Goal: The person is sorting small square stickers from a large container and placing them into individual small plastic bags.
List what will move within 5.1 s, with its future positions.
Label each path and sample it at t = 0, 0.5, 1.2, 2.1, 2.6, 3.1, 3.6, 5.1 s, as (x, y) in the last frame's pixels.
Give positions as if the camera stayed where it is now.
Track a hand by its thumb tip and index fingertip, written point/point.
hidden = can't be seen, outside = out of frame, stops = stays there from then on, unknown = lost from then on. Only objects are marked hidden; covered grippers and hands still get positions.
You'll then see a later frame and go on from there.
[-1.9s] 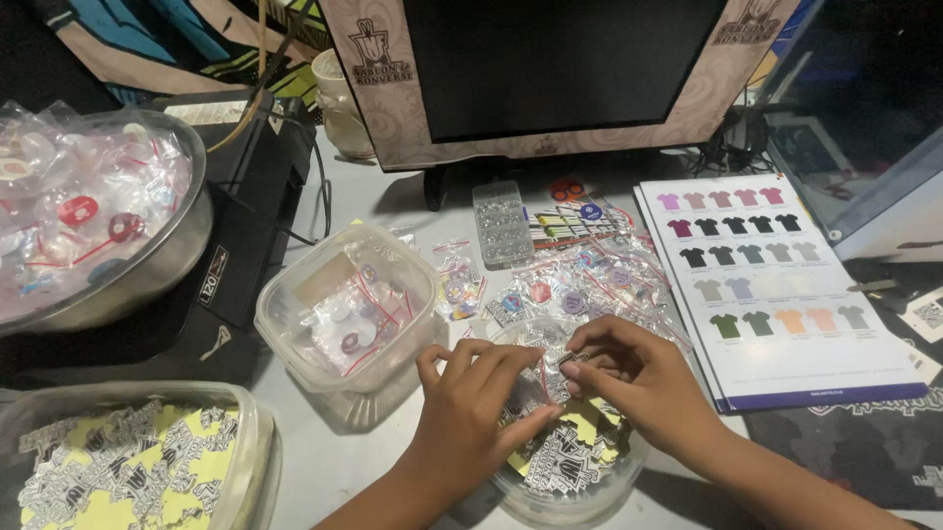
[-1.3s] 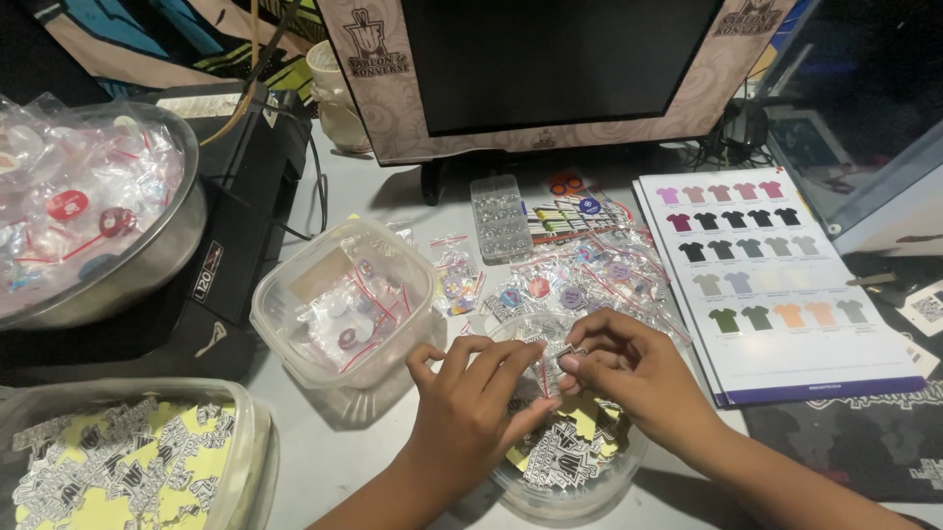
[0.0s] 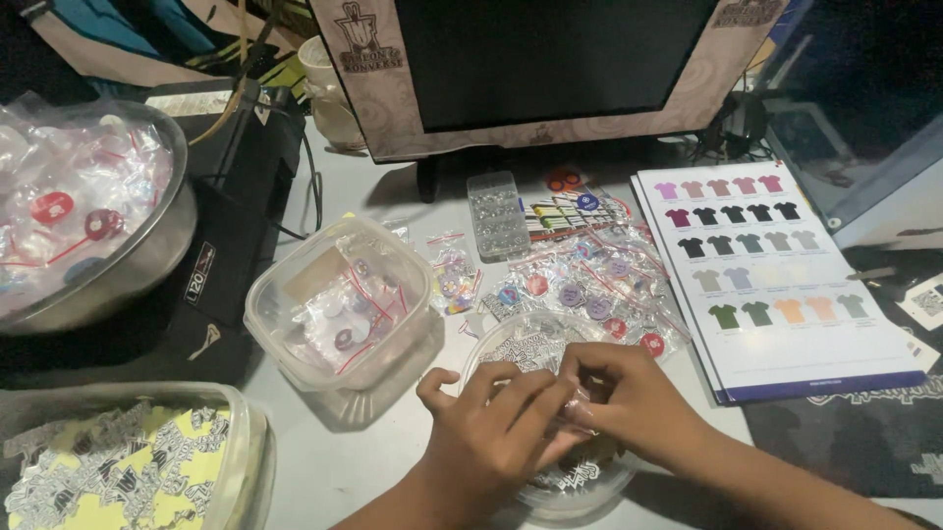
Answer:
small clear zip bag with red seal: (557, 408) (522, 379) (518, 380) (535, 391) (550, 406) (545, 403) (552, 406) (517, 380)
black-and-white logo sticker: hidden hidden (571, 381) (584, 361) (569, 378) (567, 382) hidden hidden
left hand: (588, 415)/(569, 381) (557, 399)/(530, 349) (555, 397)/(529, 346) (564, 409)/(540, 357) (584, 425)/(552, 379) (579, 412)/(548, 369) (586, 425)/(559, 371) (553, 391)/(525, 342)
right hand: (561, 406)/(578, 401) (571, 430)/(575, 412) (585, 396)/(569, 381) (565, 373)/(577, 371) (544, 403)/(541, 383) (554, 390)/(540, 390) (548, 404)/(551, 403) (593, 342)/(601, 353)

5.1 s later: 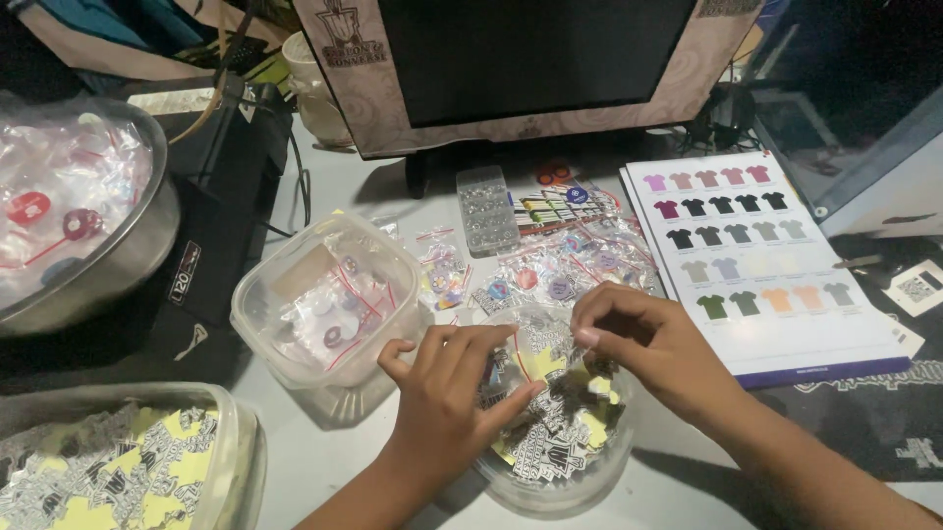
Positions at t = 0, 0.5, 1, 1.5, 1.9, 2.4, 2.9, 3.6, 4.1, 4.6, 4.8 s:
small clear zip bag with red seal: (504, 374) (513, 377) (546, 401) (547, 399) (543, 402) (536, 396) (547, 397) (532, 371) (532, 362) (541, 371) (542, 378)
black-and-white logo sticker: (584, 336) (576, 346) (572, 371) (573, 371) (563, 378) (558, 377) hidden hidden hidden hidden hidden
left hand: (540, 384)/(511, 335) (546, 391)/(518, 340) (567, 419)/(555, 370) (566, 416)/(550, 367) (566, 413)/(553, 371) (566, 412)/(542, 356) (576, 422)/(550, 358) (512, 366)/(515, 342) (507, 362)/(502, 333) (512, 367)/(508, 338) (514, 368)/(507, 340)
right hand: (578, 334)/(587, 345) (566, 352)/(552, 353) (549, 396)/(534, 362) (560, 394)/(541, 358) (548, 397)/(537, 379) (538, 395)/(536, 390) (538, 394)/(529, 388) (547, 366)/(588, 369) (560, 351)/(550, 352) (558, 356)/(546, 362) (564, 377)/(547, 368)

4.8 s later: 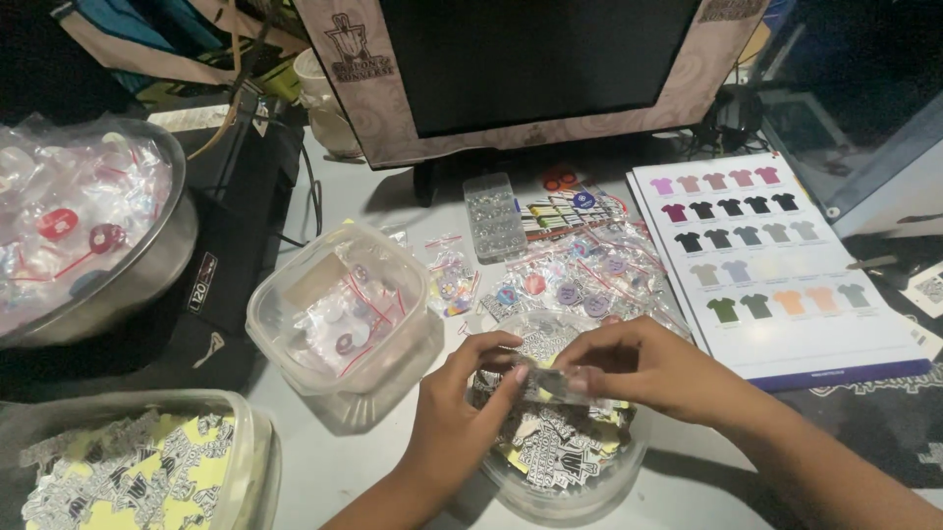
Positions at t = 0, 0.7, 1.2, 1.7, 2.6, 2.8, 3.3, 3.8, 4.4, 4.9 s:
small clear zip bag with red seal: (551, 383) (553, 385) (530, 340) (604, 271) (581, 277) (581, 277) hidden hidden hidden hidden
small clear zip bag with red seal: hidden hidden hidden hidden hidden hidden (336, 300) (335, 326) (580, 224) (616, 278)
left hand: (522, 373)/(516, 346) (525, 378)/(520, 348) (500, 352)/(486, 335) (480, 354)/(473, 329) outside outside outside/(325, 517) outside/(321, 520) (368, 514)/(353, 486) (627, 309)/(637, 247)
right hand: (573, 382)/(555, 373) (572, 373)/(567, 373) (607, 314)/(571, 298) (624, 270)/(622, 240) (638, 289)/(650, 261) (569, 333)/(572, 294) (359, 319)/(321, 286) (327, 320)/(352, 321) (589, 279)/(569, 285) (617, 289)/(619, 312)

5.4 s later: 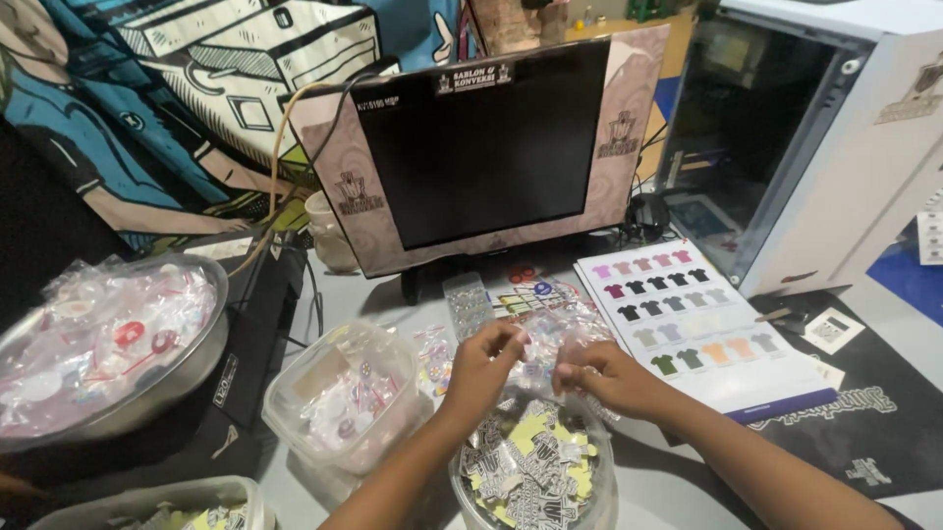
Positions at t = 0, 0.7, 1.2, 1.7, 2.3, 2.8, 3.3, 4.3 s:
small clear zip bag with red seal: (542, 350) (531, 344) (535, 359) (534, 364) (540, 370) (541, 349) (541, 361) (516, 349)
left hand: (523, 338)/(524, 334) (516, 349)/(510, 298) (547, 371)/(538, 330) (548, 372)/(532, 334) (554, 380)/(541, 343) (526, 341)/(526, 345) (553, 380)/(544, 334) (533, 357)/(520, 328)
right hand: (555, 366)/(564, 390) (557, 356)/(563, 359) (551, 363)/(554, 366) (545, 383)/(544, 363) (548, 376)/(549, 368) (569, 342)/(560, 349) (561, 351)/(552, 360) (535, 422)/(541, 423)

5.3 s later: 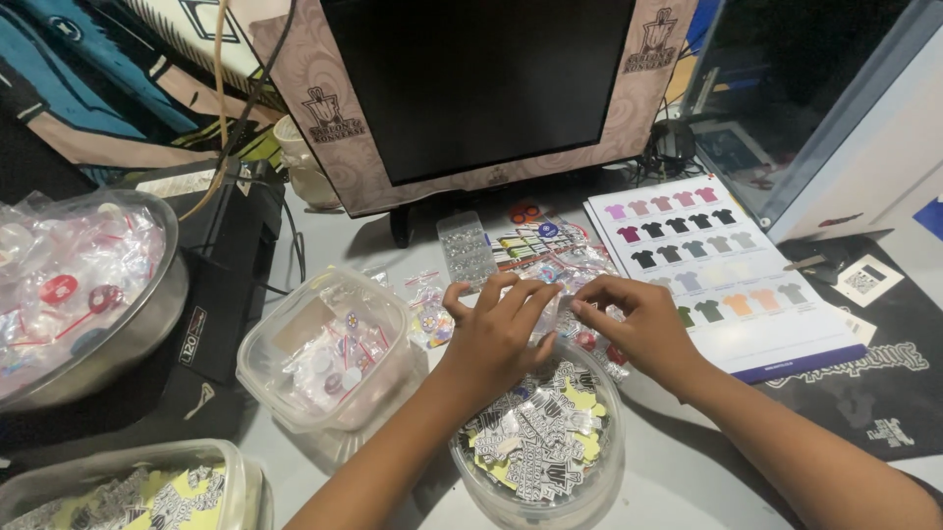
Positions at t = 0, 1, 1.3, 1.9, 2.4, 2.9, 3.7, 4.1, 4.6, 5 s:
small clear zip bag with red seal: (550, 315) (560, 332) (562, 331) (563, 330) (569, 339) (578, 344) (523, 297) (524, 296) (545, 320) (561, 333)
black-and-white logo sticker: (572, 303) (585, 312) (587, 310) (579, 317) (583, 324) hidden hidden hidden hidden hidden
black-and-white logo sticker: hidden hidden hidden hidden hidden hidden (553, 403) (574, 294) (579, 309) (578, 318)
left hand: (547, 329)/(554, 288) (560, 338)/(563, 299) (561, 339)/(562, 299) (564, 343)/(564, 302) (571, 353)/(573, 311) (584, 360)/(583, 322) (543, 317)/(530, 270) (540, 317)/(528, 268) (551, 340)/(556, 289) (563, 354)/(563, 308)
right hand: (573, 308)/(571, 300) (561, 324)/(569, 320) (562, 321)/(567, 318) (560, 331)/(556, 321) (573, 335)/(571, 325) (578, 347)/(578, 339) (546, 418)/(553, 399) (572, 311)/(560, 302) (571, 323)/(572, 315) (565, 328)/(558, 317)

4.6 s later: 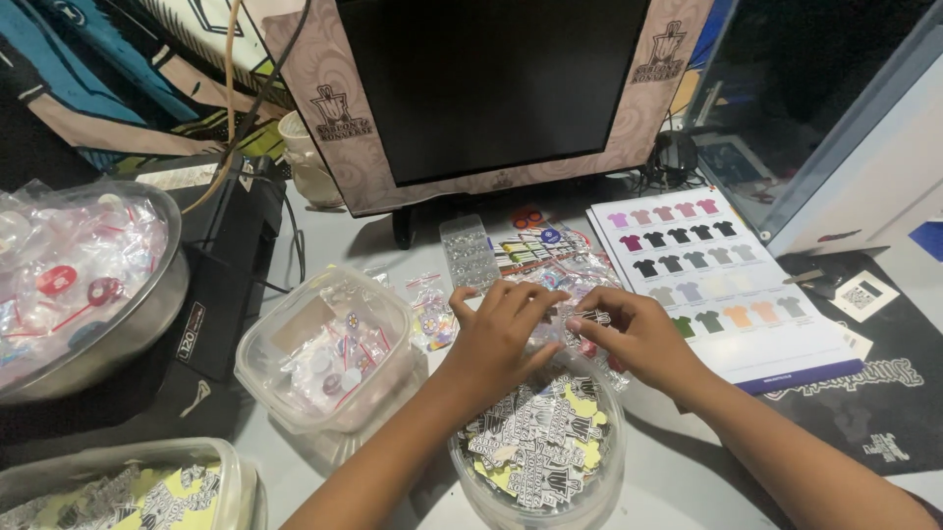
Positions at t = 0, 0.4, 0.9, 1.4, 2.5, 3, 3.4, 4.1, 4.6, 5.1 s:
small clear zip bag with red seal: (550, 325) (564, 338) (566, 339) (579, 343) (571, 337) (560, 314) (562, 313) (559, 314) (562, 315) (576, 328)
left hand: (554, 345)/(561, 294) (567, 360)/(568, 314) (572, 358)/(571, 314) (574, 371)/(580, 320) (591, 364)/(578, 295) (545, 314)/(539, 296) (550, 317)/(540, 296) (554, 322)/(544, 302) (551, 322)/(547, 302) (576, 368)/(576, 297)
right hand: (575, 328)/(576, 321) (568, 334)/(562, 323) (567, 336)/(563, 326) (564, 345)/(570, 334) (563, 331)/(561, 330) (573, 324)/(571, 318) (574, 312)/(571, 309) (572, 327)/(577, 323) (565, 329)/(574, 321) (573, 330)/(568, 317)

